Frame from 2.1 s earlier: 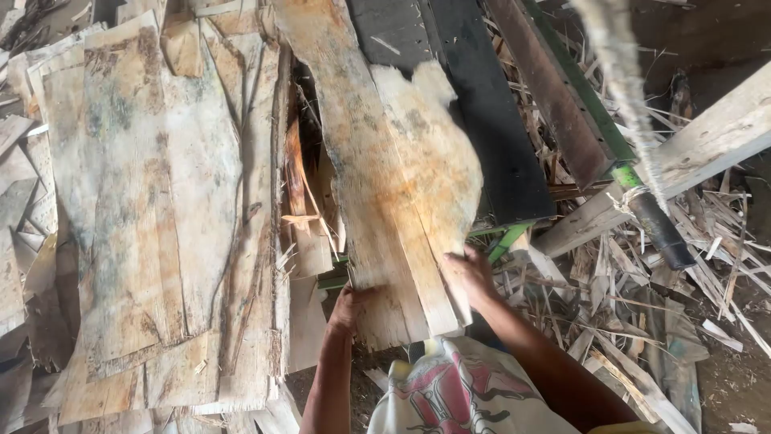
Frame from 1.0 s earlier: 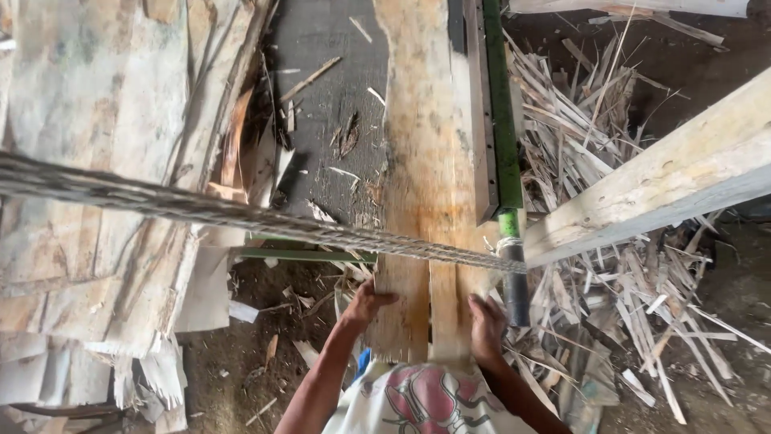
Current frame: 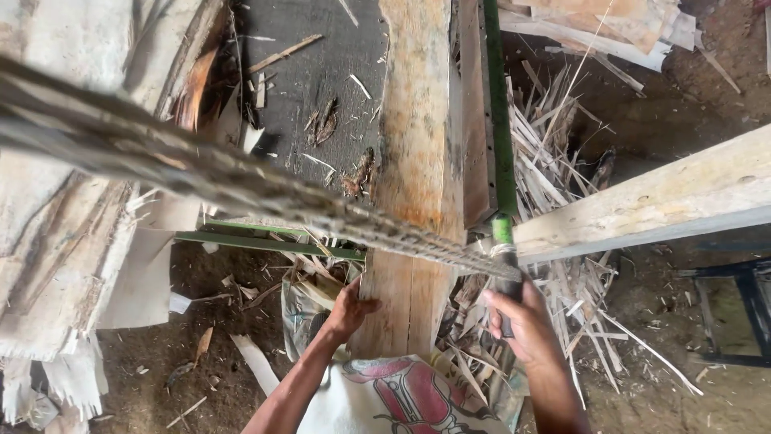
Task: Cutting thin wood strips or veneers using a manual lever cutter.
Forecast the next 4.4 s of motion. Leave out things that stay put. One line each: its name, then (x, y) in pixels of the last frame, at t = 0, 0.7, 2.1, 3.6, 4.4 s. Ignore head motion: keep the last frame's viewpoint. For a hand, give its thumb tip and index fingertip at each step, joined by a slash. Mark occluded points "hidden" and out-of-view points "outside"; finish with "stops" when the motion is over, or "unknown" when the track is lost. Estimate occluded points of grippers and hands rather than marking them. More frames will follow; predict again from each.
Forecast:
long wood veneer strip: (416, 175) (415, 177) (421, 154) (394, 187) (400, 163)
curved veneer offcut: hidden hidden hidden (424, 260) (469, 272)
green cutter lever with blade: (492, 139) (481, 141) (465, 151) (519, 156) (519, 156)
left hand: (375, 305)/(375, 274) (370, 283)/(379, 272) (394, 221)/(392, 199) (397, 259)/(379, 221) (406, 270)/(404, 236)
right hand: (487, 296)/(497, 282) (481, 294)/(488, 274) (453, 301)/(464, 289) (434, 306)/(434, 298) (488, 303)/(479, 304)

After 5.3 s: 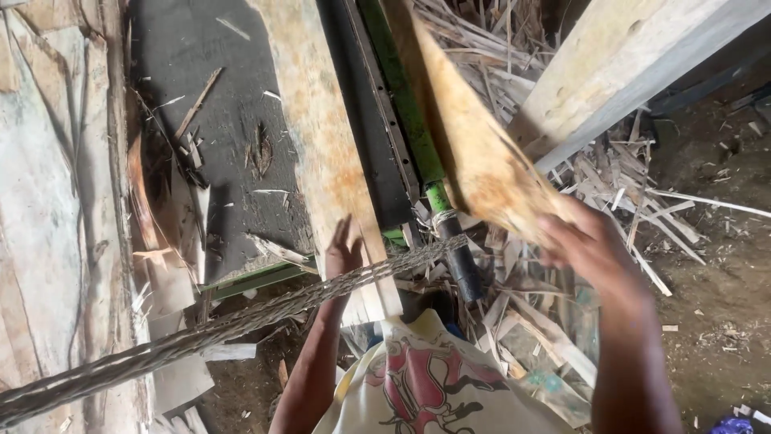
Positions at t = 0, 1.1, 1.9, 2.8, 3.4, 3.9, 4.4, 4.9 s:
long wood veneer strip: (323, 151) (339, 147) (346, 136) (362, 142) (302, 160) (320, 158) (356, 154) (378, 154)
curved veneer offcut: (482, 145) (110, 161) (83, 217) stops
left hand: (359, 237)/(349, 214) (190, 169)/(163, 145) (374, 240)/(342, 224) (381, 230)/(382, 221) (337, 218)/(338, 209) (319, 193)/(310, 166) (346, 190)/(337, 180) (383, 242)/(380, 233)
right hand: (549, 216)/(541, 194) (545, 201)/(539, 199) (400, 276)/(409, 256) (426, 262)/(441, 243) (368, 306)/(368, 276) (388, 265)/(397, 234) (404, 265)/(426, 254) (432, 270)/(462, 254)

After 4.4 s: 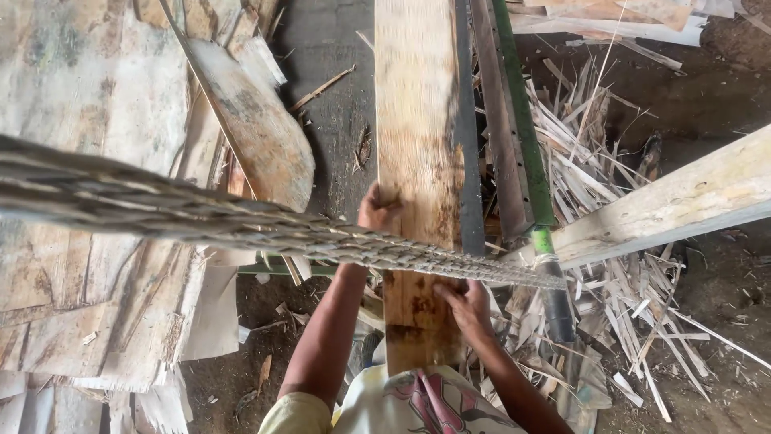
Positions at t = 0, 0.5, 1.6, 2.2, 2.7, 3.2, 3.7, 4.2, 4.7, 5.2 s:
long wood veneer strip: (419, 175) (430, 183) (424, 191) (436, 184) (447, 180) (435, 170) (431, 168) (432, 161) (432, 165) (430, 173)
green cutter lever with blade: (523, 145) (523, 145) (507, 151) (502, 149) (506, 156) (492, 151) (489, 149) (488, 147) (486, 156) (472, 174)
left hand: (402, 203)/(396, 192) (411, 264)/(409, 255) (420, 313)/(407, 293) (436, 297)/(425, 268) (443, 275)/(435, 263) (431, 257)/(419, 232) (423, 239)/(412, 210) (425, 222)/(412, 201) (425, 215)/(415, 201) (422, 210)/(415, 199)
right hand: (432, 289)/(452, 286) (449, 305)/(478, 298) (522, 307)/(526, 268) (525, 304)/(529, 265) (523, 298)/(528, 277) (510, 299)/(517, 277) (516, 292)/(518, 270) (514, 290)/(524, 260) (510, 297)/(517, 268) (488, 304)/(494, 286)

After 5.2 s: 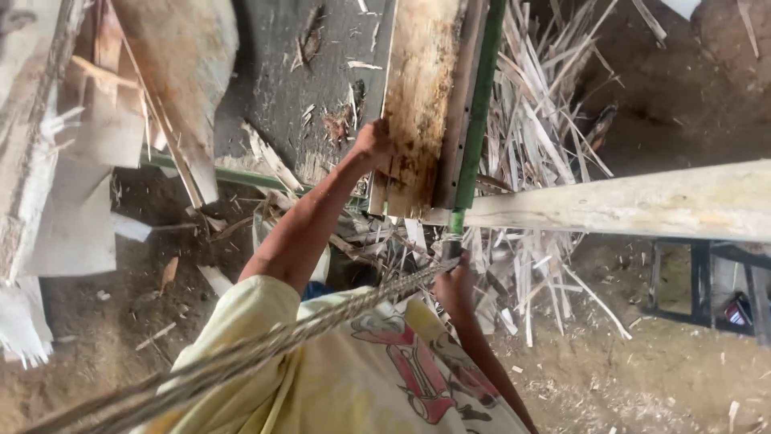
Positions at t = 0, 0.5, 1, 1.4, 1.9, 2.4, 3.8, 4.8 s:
long wood veneer strip: (418, 106) (395, 119) (413, 116) (400, 102) (352, 113) (189, 139) (259, 52) (439, 116)
green cutter lever with blade: (470, 127) (487, 140) (515, 125) stops
left hand: (398, 149)/(393, 133) (367, 151)/(369, 153) (343, 217)/(369, 225) (356, 203)/(365, 210) (257, 214)/(296, 194) outside/(52, 235) outside (372, 269)/(382, 258)
right hand: (442, 268)/(454, 252) (464, 272)/(481, 252) (429, 252)/(417, 238) (444, 272)/(442, 261) (386, 271)/(414, 250) (255, 102)/(250, 78) (363, 237)/(366, 236) (451, 292)/(450, 287)

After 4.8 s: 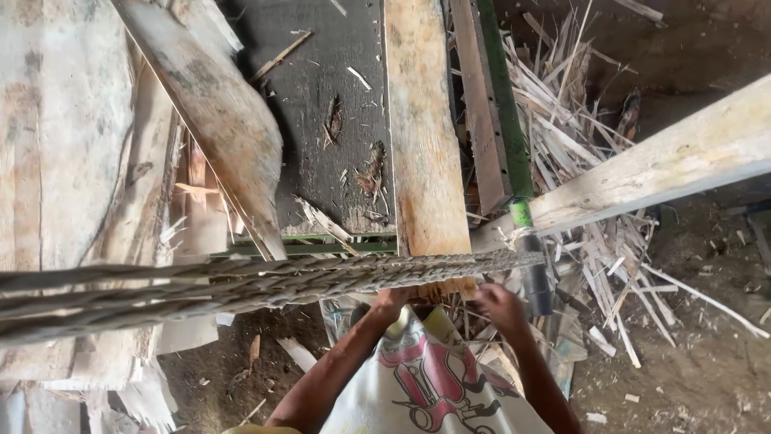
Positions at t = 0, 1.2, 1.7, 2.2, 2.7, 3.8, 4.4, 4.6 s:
long wood veneer strip: (428, 145) (409, 128) (416, 131) (421, 118) (380, 139) (165, 171) hidden hidden
green cutter lever with blade: (496, 127) (473, 117) (485, 121) (468, 131) (460, 126) (407, 128) stops
left hand: (408, 296)/(413, 283) (410, 206)/(411, 205) (412, 201)/(413, 203) (414, 211)/(417, 213) (379, 244)/(387, 240) (273, 326)/(267, 317) outside/(33, 393) (209, 314)/(213, 306)
right hand: (481, 291)/(481, 289) (492, 258)/(507, 236) (509, 258)/(521, 237) (477, 276)/(484, 260) (478, 275)/(492, 259) (347, 293)/(338, 282) outside (275, 366)/(272, 356)

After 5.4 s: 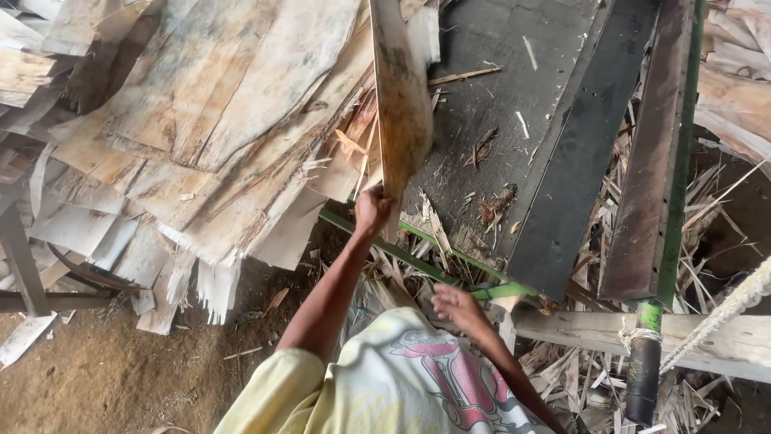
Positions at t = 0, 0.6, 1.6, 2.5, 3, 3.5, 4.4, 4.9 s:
curved veneer offcut: (401, 102) (463, 150) (573, 216) (572, 201) (574, 206) (550, 180) (479, 185) (472, 180)
green cutter lever with blade: (657, 187) (657, 187) (738, 252) (706, 232) (654, 240) (691, 242) (690, 239) (688, 234)
left hand: (393, 200)/(393, 190) (465, 282)/(449, 246) (547, 284)/(544, 279) (552, 255)/(554, 250) (549, 246)/(554, 240) (529, 220)/(535, 213) (449, 228)/(455, 233) (462, 213)/(464, 219)
right hand: (433, 304)/(431, 291) (477, 240)/(478, 239) (666, 381)/(661, 354) (636, 369)/(646, 353) (560, 354)/(579, 345) (609, 362)/(620, 348) (624, 366)/(633, 359) (620, 366)/(629, 350)

